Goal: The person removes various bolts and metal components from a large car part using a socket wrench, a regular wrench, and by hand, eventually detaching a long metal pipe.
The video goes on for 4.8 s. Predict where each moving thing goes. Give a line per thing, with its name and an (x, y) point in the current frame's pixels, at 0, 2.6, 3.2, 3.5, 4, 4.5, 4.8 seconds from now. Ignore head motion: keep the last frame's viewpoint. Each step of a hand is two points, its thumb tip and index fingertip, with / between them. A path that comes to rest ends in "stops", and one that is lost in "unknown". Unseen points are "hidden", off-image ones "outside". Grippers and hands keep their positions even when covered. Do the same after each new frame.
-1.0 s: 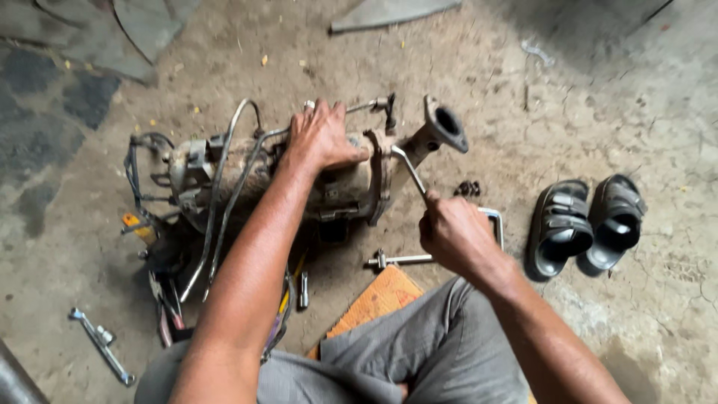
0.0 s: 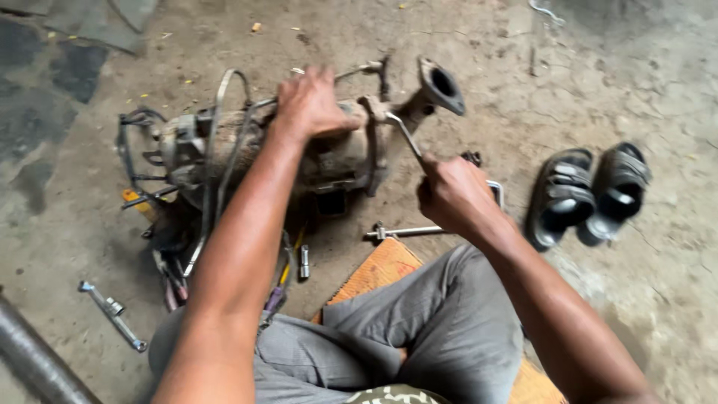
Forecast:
offset ring spanner: (415, 149) (433, 136) (427, 156) (435, 154) (434, 149) (437, 151) (440, 155)
long flanged metal pipe: (39, 361) (24, 339) (46, 376) outside (282, 204) (322, 210) (230, 156)
left hand: (361, 125)/(328, 67) (73, 346)/(52, 359) (84, 385)/(72, 386) outside (317, 288)/(288, 281) (352, 301)/(334, 284) (273, 264)/(225, 268)
right hand: (428, 184)/(431, 177) (437, 169)/(434, 150) (437, 180)/(434, 167) (442, 173)/(438, 167) (444, 168)/(439, 162) (446, 171)/(445, 168) (447, 175)/(447, 173)

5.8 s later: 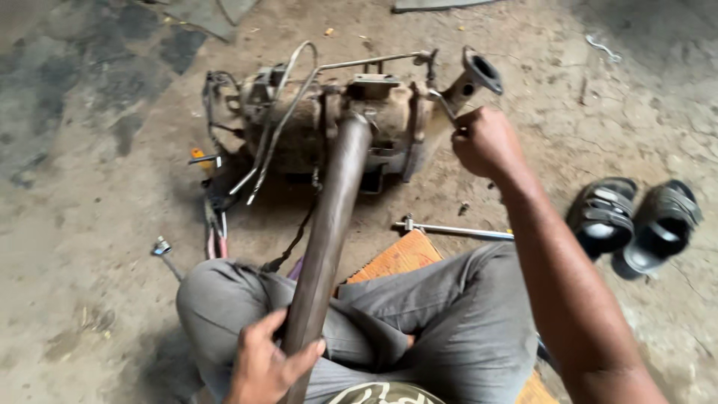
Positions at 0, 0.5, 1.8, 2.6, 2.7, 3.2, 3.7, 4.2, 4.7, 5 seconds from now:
large rusty exhaust converter assembly: (323, 126) (323, 126) (344, 131) (334, 131) (321, 124) (318, 130) (330, 132) stops
offset ring spanner: (452, 117) (452, 128) (456, 145) (459, 145) (458, 146) (454, 148) (459, 165) (462, 161) (432, 171) (370, 128)
long flanged metal pipe: (323, 258) (128, 280) (122, 291) stops
left hand: (319, 345)/(305, 326) (158, 396)/(128, 376) (348, 110)/(344, 90) (330, 113)/(324, 95) (312, 114)/(307, 92) (311, 85)/(277, 63) (331, 115)/(283, 75) (331, 120)/(284, 76) (331, 116)/(285, 70) (327, 120)/(284, 72)
right hand: (460, 136)/(459, 136) (461, 145)/(462, 146) (459, 171)/(459, 166) (460, 172)/(458, 158) (460, 172)/(457, 154) (455, 172)/(452, 154) (493, 156)/(448, 162) (474, 170)/(458, 157) (427, 200)/(426, 171) (378, 185)/(375, 147)

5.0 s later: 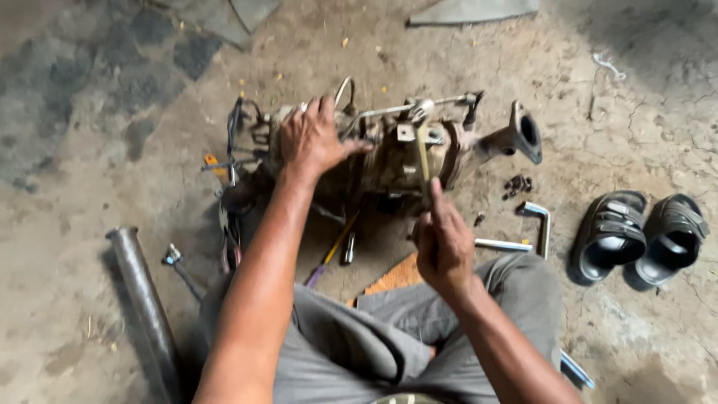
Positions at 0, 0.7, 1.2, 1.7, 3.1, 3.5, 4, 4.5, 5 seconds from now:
offset ring spanner: (425, 166) (384, 184) (390, 186) (387, 179) (442, 165) (405, 175) (380, 180) (438, 169) (388, 172)
left hand: (369, 149)/(327, 100) (367, 149)/(326, 102) (366, 154)/(325, 108) (367, 150)/(327, 105) (367, 157)/(325, 109) stops
right hand: (428, 220)/(433, 187) (409, 231)/(396, 192) (409, 229)/(410, 194) (404, 226)/(406, 186) (425, 203)/(422, 181) (399, 193)/(393, 191) (389, 198)/(379, 208) (411, 194)/(403, 206) (392, 195)/(389, 196)

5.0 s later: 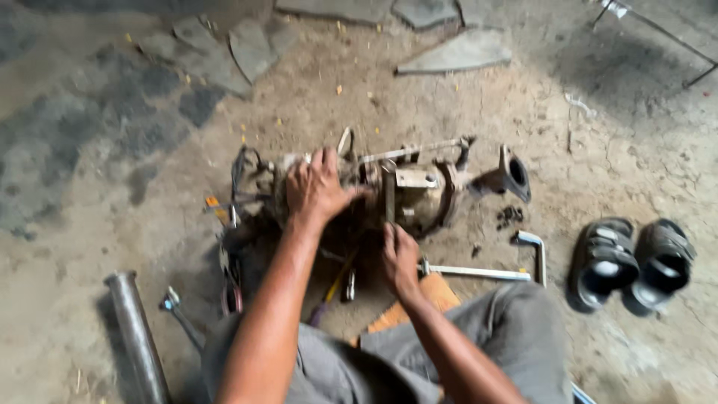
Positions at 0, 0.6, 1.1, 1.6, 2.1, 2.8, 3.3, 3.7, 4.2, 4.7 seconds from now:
offset ring spanner: (389, 208) (387, 210) (403, 210) (385, 218) (394, 215) (396, 209) (380, 291) (384, 306) stops
left hand: (369, 190)/(331, 151) (372, 192)/(333, 155) (371, 196)/(332, 160) (372, 196)/(332, 159) (358, 172)/(331, 149) (358, 171)/(331, 154) (352, 169)/(325, 147) (355, 168)/(325, 156) (352, 168)/(324, 156) (345, 168)/(316, 149)
right hand: (392, 228)/(388, 229) (389, 221)/(387, 226) (396, 225)/(391, 233) (382, 240)/(391, 234) (401, 244)/(397, 224) (412, 252)/(413, 207) (405, 319)/(399, 298) (525, 260)/(530, 252) (467, 270)/(463, 263) (524, 242)/(524, 238)

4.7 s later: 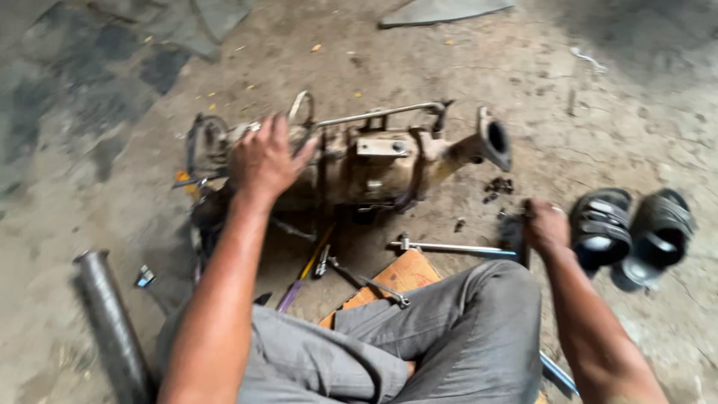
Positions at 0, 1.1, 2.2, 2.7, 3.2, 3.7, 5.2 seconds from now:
large rusty exhaust converter assembly: (328, 168) (336, 127) (328, 109) (328, 109) (328, 109) (328, 109) (327, 127)
L-shaped socket wrench: (525, 230) (490, 130) (475, 102) (403, 225) (393, 273) (382, 258) (413, 34)
left hand: (315, 141)/(283, 121) (312, 76)/(282, 68) (387, 134)/(397, 123) (408, 244)/(406, 234) (427, 287)/(427, 272) (420, 262)/(422, 257) (264, 73)/(258, 62)
right hand: (526, 216)/(527, 211) (494, 164)/(501, 159) (437, 178)/(438, 170) (421, 240)/(420, 240) (444, 271)/(442, 268) (504, 267)/(504, 267) (402, 76)/(413, 84)

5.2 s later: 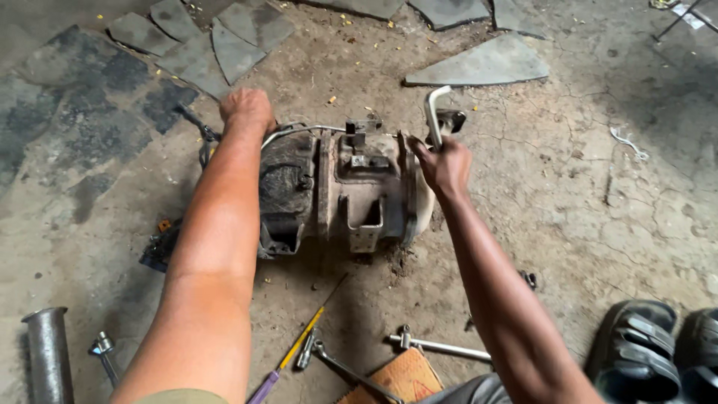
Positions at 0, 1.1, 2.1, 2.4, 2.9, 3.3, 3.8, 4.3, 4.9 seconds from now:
large rusty exhaust converter assembly: (328, 189) (335, 233) (332, 256) (327, 262) (323, 269) stops
L-shaped socket wrench: (433, 121) (420, 199) (412, 312) (394, 297) (366, 298) (373, 296) (431, 278) (374, 298) (424, 287)
left hand: (265, 121)/(260, 108) (254, 206)/(239, 199) (325, 238)/(307, 152) (325, 245)/(306, 154) (324, 254)/(302, 160) (321, 260)/(301, 166) stops
right hand: (416, 144)/(428, 152) (425, 219)/(446, 217) (412, 359)/(411, 326) (391, 364)/(396, 329) (382, 354)/(381, 320) (385, 351)/(389, 321) (403, 344)/(423, 306) (391, 355)/(397, 317) (404, 354)/(407, 323)

